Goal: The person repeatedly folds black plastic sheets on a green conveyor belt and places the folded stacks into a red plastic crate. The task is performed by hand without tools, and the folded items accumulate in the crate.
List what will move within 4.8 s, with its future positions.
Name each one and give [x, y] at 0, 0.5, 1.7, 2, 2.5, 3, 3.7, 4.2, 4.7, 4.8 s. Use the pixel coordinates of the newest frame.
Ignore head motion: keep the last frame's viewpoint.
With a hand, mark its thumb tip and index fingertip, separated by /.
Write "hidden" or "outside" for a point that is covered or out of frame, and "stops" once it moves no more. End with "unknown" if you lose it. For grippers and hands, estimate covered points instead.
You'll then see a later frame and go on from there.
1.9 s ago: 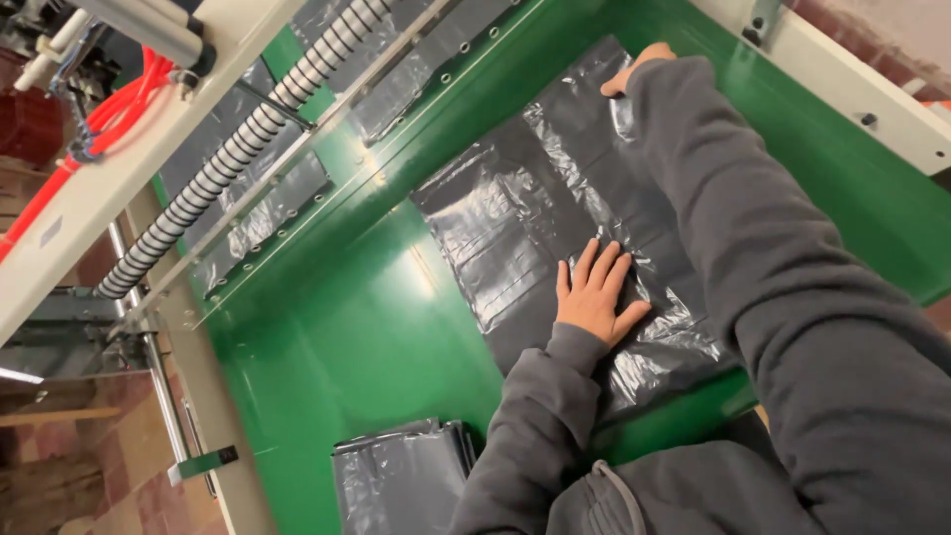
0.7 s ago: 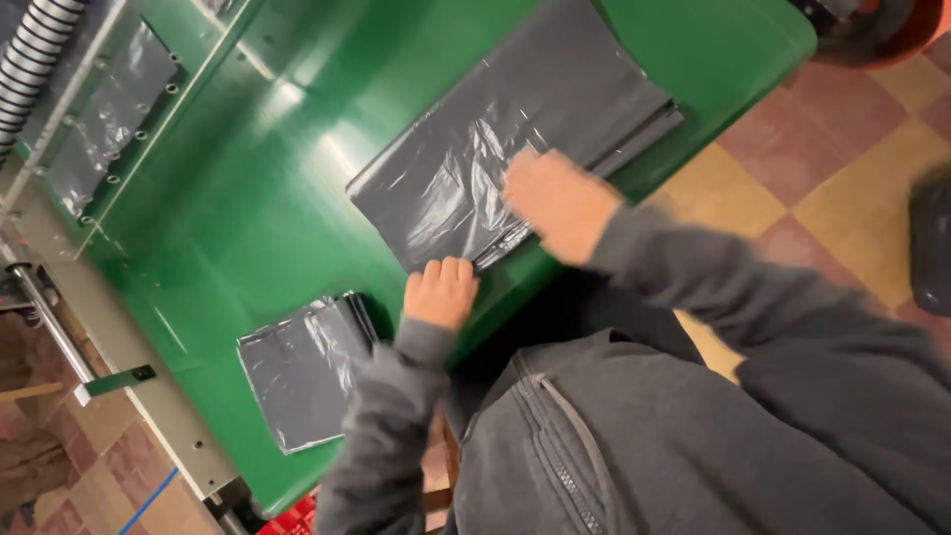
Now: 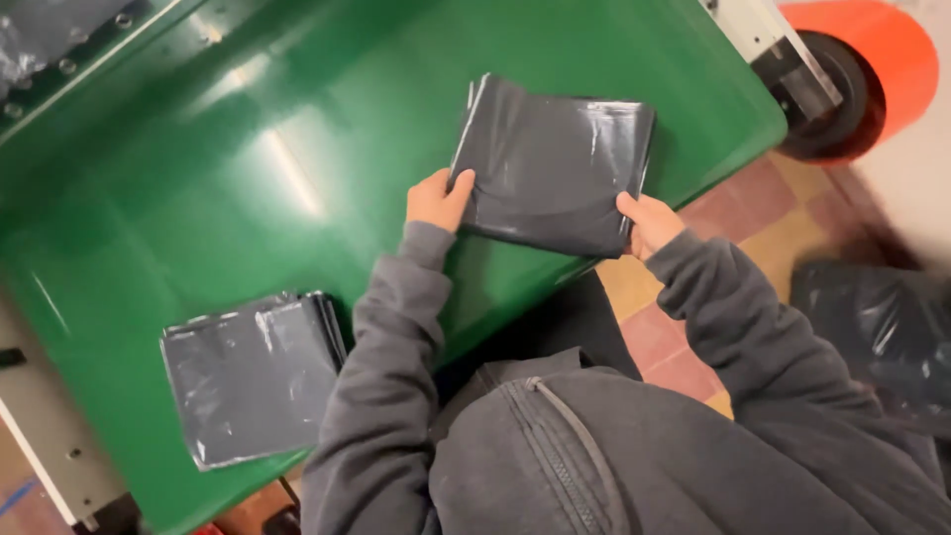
black plastic sheet stack: [553, 171] [527, 205] [347, 410] [318, 458] outside outside outside stops
folded black plastic sheet stack: [250, 379] [250, 379] [398, 362] [367, 399] outside outside hidden hidden hidden hidden
left hand: [473, 175]/[462, 184] [462, 256]/[443, 257] [327, 361]/[293, 364] [281, 484]/[250, 493] outside outside outside [412, 484]/[428, 481] [379, 492]/[391, 475] [367, 492]/[377, 475]
right hand: [616, 192]/[613, 196] [600, 192]/[589, 178] [401, 291]/[361, 271] [390, 267]/[365, 254] [381, 280]/[353, 269] [365, 286]/[332, 270] [380, 297]/[356, 283] unknown

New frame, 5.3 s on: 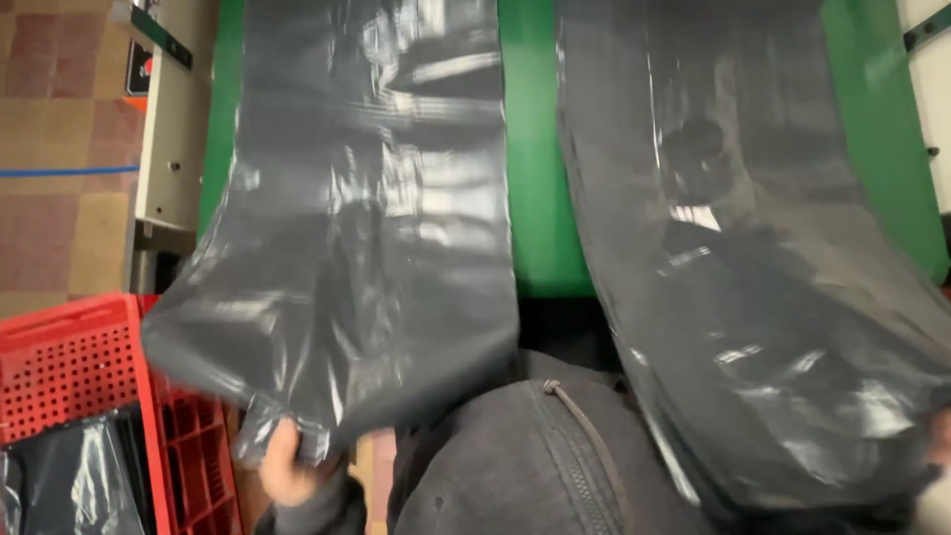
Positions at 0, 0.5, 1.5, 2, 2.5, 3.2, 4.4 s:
black plastic sheet stack: [364, 223] [379, 88] [435, 145] [455, 154] [435, 193] [473, 187] [419, 174]
black plastic sheet stack: [736, 245] [757, 86] [757, 86] [757, 86] [757, 86] [757, 86] [668, 164]
left hand: [284, 431]/[297, 411] outside [394, 195]/[359, 166] [492, 138]/[478, 107] [299, 121]/[292, 105] [357, 259]/[364, 249] [590, 261]/[610, 224]
right hand: [928, 239]/[863, 238] [586, 120]/[557, 136] [550, 108]/[577, 77] [516, 16]/outside [550, 178]/[527, 153] [430, 277]/[417, 235] unknown

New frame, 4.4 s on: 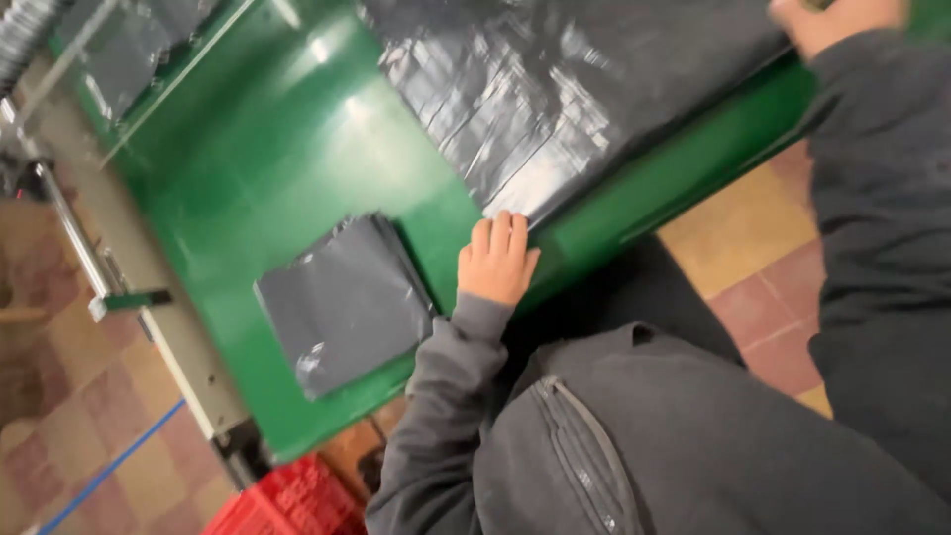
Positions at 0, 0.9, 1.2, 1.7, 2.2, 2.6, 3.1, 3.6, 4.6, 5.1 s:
black plastic sheet stack: [345, 305] [345, 305] [345, 305] [345, 305] [345, 305] [345, 305] [345, 305] [345, 305] [395, 317] [406, 368]
black plastic sheet stack: [565, 82] [561, 79] [539, 23] [517, 7] [511, 19] [558, 67] [558, 64] [621, 84] [390, 290] [397, 332]
left hand: [525, 247]/[511, 211] [409, 41]/[394, 34] outside outside [411, 0]/outside [352, 98]/[416, 78] [524, 190]/[512, 175] [499, 95]/[528, 107] [330, 351]/[318, 365] [356, 410]/[330, 414]

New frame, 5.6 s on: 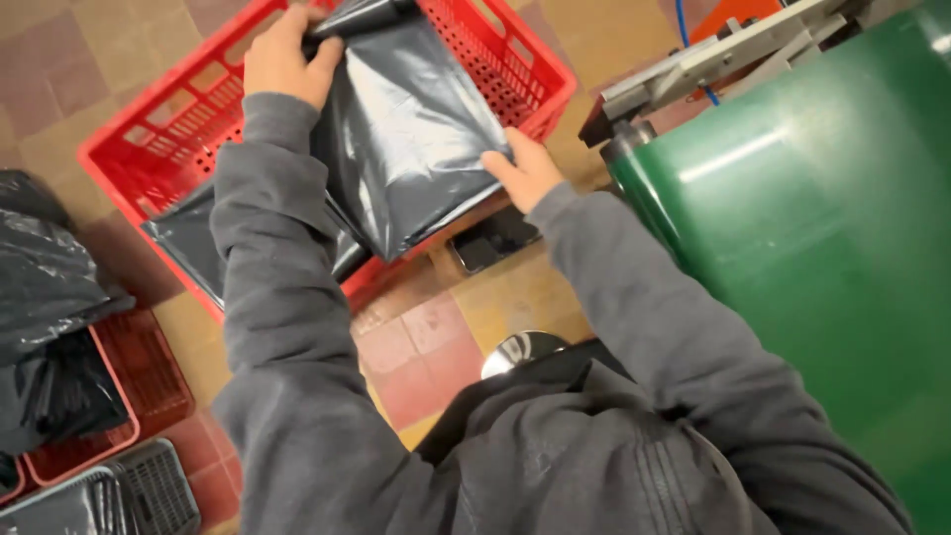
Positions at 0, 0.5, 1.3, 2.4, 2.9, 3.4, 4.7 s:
black plastic sheet stack: [409, 126] [386, 82] [580, 200] stops
black plastic sheet stack: hidden hidden outside [900, 235] outside outside [923, 298]
left hand: [333, 48]/[325, 23] [347, 88]/[329, 76] [644, 345]/[651, 352] [677, 268]/[688, 272] [940, 292]/[887, 296] [827, 193]/[809, 138] [942, 218]/[937, 232]
right hand: [492, 160]/[487, 143] [393, 228]/[372, 183] [752, 459]/[739, 440] outside unknown

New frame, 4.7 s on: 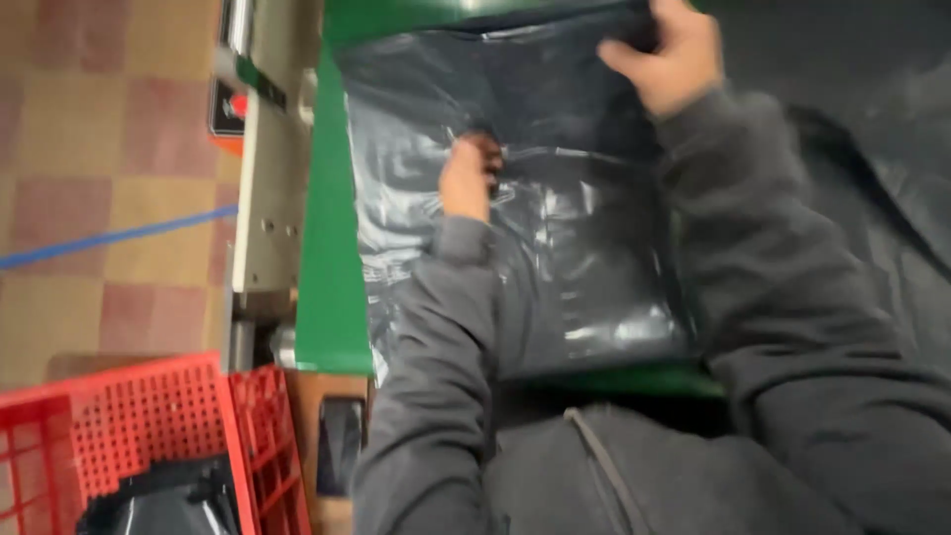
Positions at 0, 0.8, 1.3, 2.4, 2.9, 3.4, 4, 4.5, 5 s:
black plastic sheet stack: [520, 193] [568, 262] [562, 308] [469, 266] stops
black plastic sheet stack: [847, 163] [847, 163] [847, 163] [787, 208] [743, 215] [709, 150] [768, 212] [772, 221] [790, 246]
left hand: [472, 145]/[493, 140] [467, 369]/[467, 332] [489, 270]/[514, 288] [755, 322]/[753, 297] [724, 122]/[722, 103] outside [732, 140]/[745, 131] [645, 210]/[649, 177] [737, 359]/[721, 342]
right hand: [603, 56]/[622, 37] [648, 336]/[631, 301] [578, 367]/[561, 359] [871, 387]/[874, 356] outside [919, 20]/outside outside outside [764, 374]/[761, 340]

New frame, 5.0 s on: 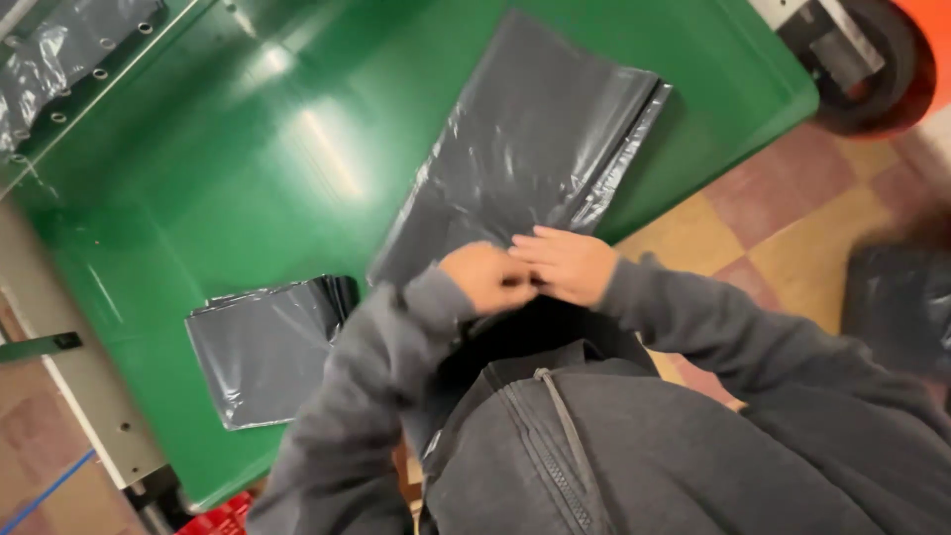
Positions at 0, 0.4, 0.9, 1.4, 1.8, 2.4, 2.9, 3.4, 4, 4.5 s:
black plastic sheet stack: [267, 352] [267, 352] [267, 352] [341, 360] [381, 373] outside outside hidden hidden hidden
black plastic sheet stack: [520, 163] [563, 153] [602, 172] [329, 335] [338, 348] outside outside outside hidden hidden
left hand: [524, 284]/[512, 276] [470, 158]/[469, 185] [491, 205]/[489, 203] [258, 372]/[235, 386] [311, 376]/[293, 372] outside outside outside [438, 500]/[452, 495] [424, 488]/[441, 480]
right hand: [537, 286]/[517, 261] [649, 179]/[634, 184] [619, 180]/[628, 158] [387, 326]/[376, 300] [399, 340]/[359, 281] outside outside outside [573, 382]/[558, 375] [625, 342]/[617, 337]

